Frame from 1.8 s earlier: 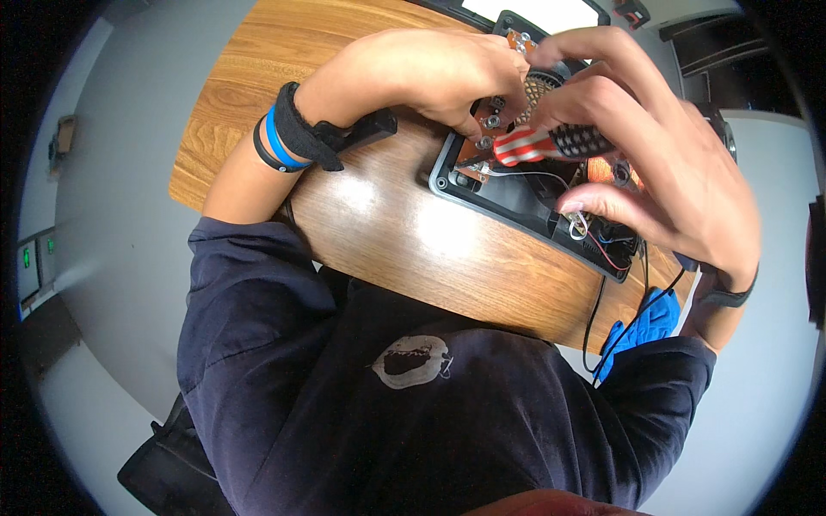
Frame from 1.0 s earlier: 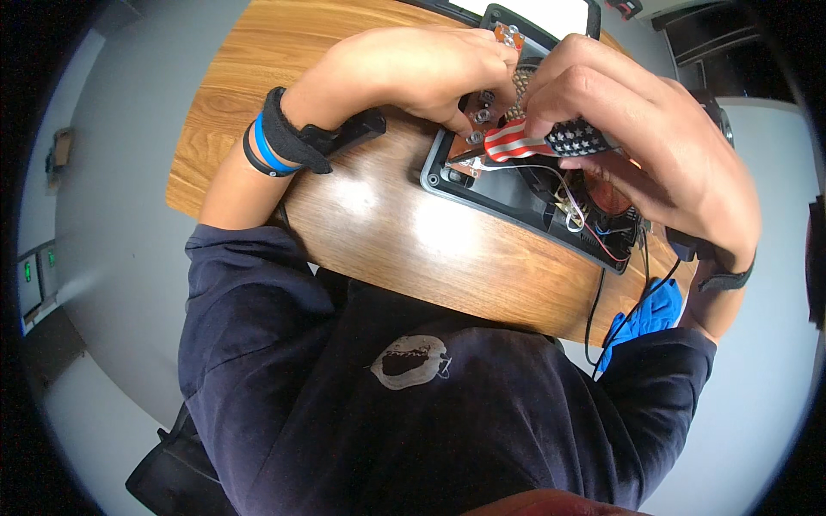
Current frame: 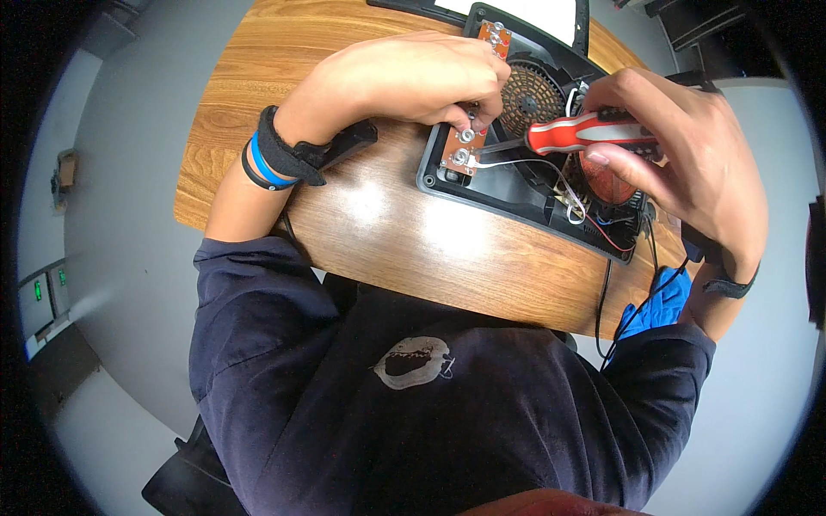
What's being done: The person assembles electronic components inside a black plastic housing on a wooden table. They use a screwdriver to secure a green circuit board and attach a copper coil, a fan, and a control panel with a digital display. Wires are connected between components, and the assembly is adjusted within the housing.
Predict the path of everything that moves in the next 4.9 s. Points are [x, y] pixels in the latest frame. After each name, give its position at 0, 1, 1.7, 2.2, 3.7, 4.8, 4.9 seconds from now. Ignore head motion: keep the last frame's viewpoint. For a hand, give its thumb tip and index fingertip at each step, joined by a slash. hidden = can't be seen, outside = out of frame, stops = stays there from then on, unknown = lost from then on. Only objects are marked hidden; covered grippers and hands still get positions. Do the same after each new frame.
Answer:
screwdriver with stars-and-stripes handle: [568, 134] [695, 129] [658, 157] [690, 171] stops
round copper induction coil: [612, 168] [612, 168] [612, 168] [618, 151] [621, 142] [623, 135] [621, 133]
left hand: [462, 124]/[481, 112] [468, 123]/[471, 115] [459, 124]/[490, 96] [568, 135]/[617, 89] [586, 75]/[601, 72] [560, 82]/[597, 66] [549, 76]/[590, 61]
right hand: [602, 157]/[609, 107] [704, 151]/[716, 139] [646, 178]/[657, 165] [621, 173]/[639, 130] [635, 165]/[648, 120] [654, 148]/[645, 135] [656, 147]/[644, 137]

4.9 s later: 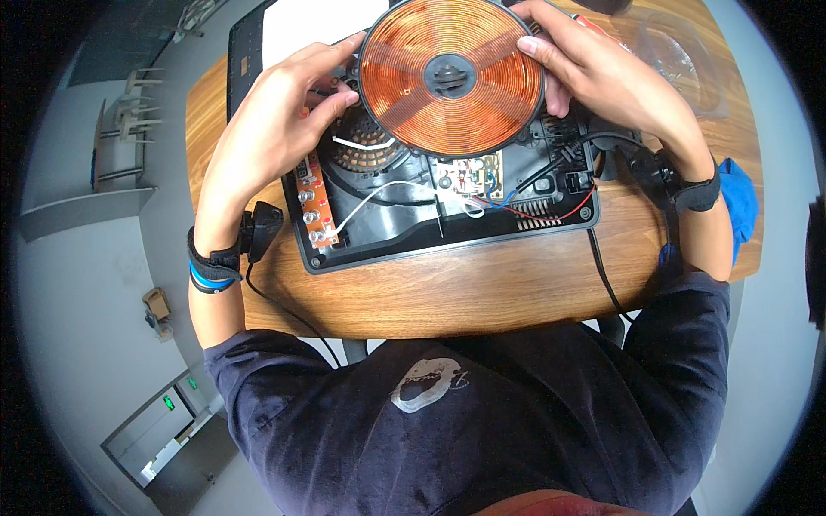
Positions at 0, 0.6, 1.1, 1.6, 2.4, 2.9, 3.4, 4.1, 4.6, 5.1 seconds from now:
round copper induction coil: [449, 76] [431, 81] [387, 163] [390, 202] [397, 195] [442, 135] [450, 118] [407, 135] [397, 142] [408, 132]
left hand: [345, 96]/[368, 37] [337, 94]/[338, 45] [295, 119]/[312, 95] [286, 148]/[306, 133] [294, 137]/[326, 115] [370, 76]/[363, 53] [356, 75]/[361, 29] [377, 204]/[431, 133] [370, 213]/[422, 189] [373, 215]/[427, 195]
right hand: [528, 40]/[520, 39] [519, 36]/[511, 40] [494, 206]/[474, 189] [539, 148]/[539, 127] [537, 152]/[524, 118] [542, 187]/[491, 99] [546, 134]/[527, 74] [464, 127]/[463, 139] [467, 107]/[457, 61] [474, 113]/[470, 65]

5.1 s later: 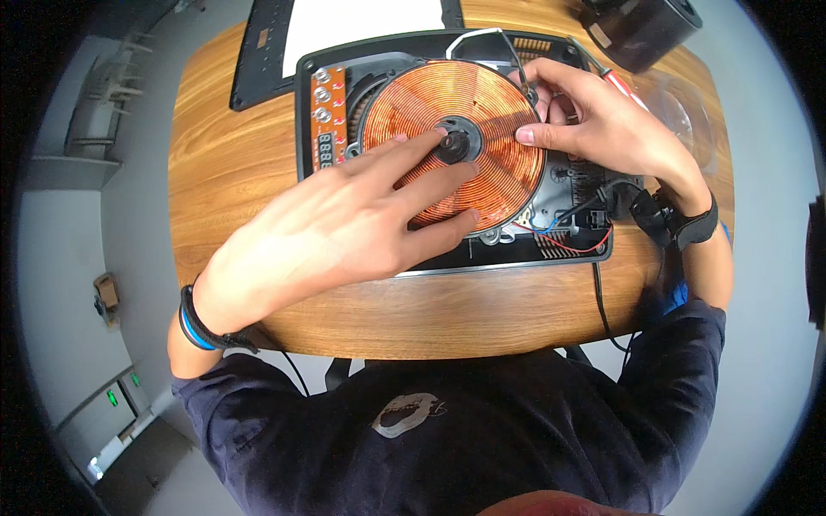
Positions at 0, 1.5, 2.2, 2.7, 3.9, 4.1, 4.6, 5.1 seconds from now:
round copper induction coil: [454, 143] [553, 98] [551, 99] [552, 101] [550, 108] [542, 106] [542, 120] [523, 154]
black cooling fan with bracket: [622, 196] [628, 177] [666, 159] [655, 156] [641, 160] [645, 209] [658, 266] [628, 294]
left hand: [404, 225]/[468, 212] [466, 108]/[533, 94] [458, 111]/[530, 95] [454, 111]/[528, 98] [472, 132]/[529, 115] [476, 137]/[518, 115] [495, 169]/[525, 140] [473, 215]/[595, 101]
right hand: [519, 138]/[516, 90] [619, 201]/[614, 144] [671, 165]/[679, 147] [663, 137]/[665, 129] [634, 194]/[624, 146] [637, 238]/[628, 185] [680, 258]/[658, 225] [675, 240]/[653, 184]

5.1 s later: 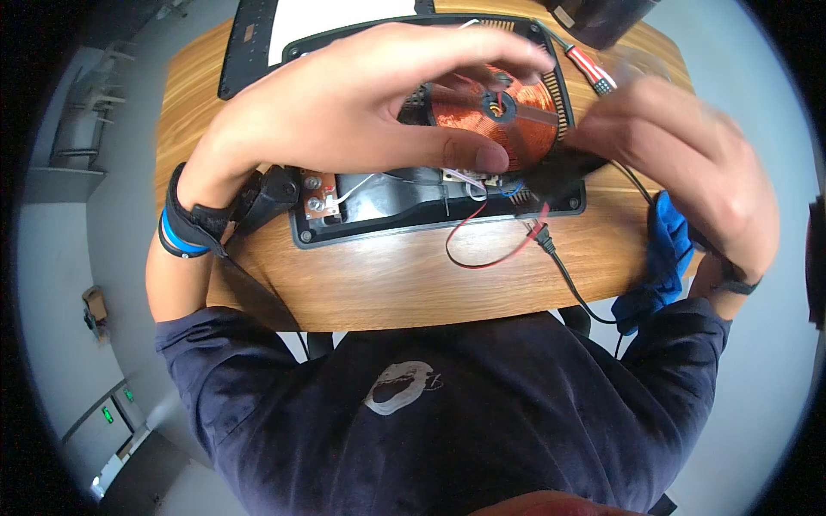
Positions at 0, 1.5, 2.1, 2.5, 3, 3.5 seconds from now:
round copper induction coil: [497, 111] [532, 103] [549, 97] [540, 102] [532, 114] [532, 114]
black cooling fan with bracket: [568, 165] [373, 74] [411, 84] [399, 89] [383, 84] [390, 93]
left hand: [461, 163]/[549, 73] [377, 100]/[374, 19] [407, 98]/[410, 40] [373, 80]/[389, 37] [364, 72]/[381, 29] [370, 73]/[385, 38]
right hand: [620, 166]/[595, 125] [537, 59]/[532, 48] [565, 39]/[562, 40] [574, 48]/[572, 34] [439, 88]/[426, 58] [427, 115]/[407, 77]

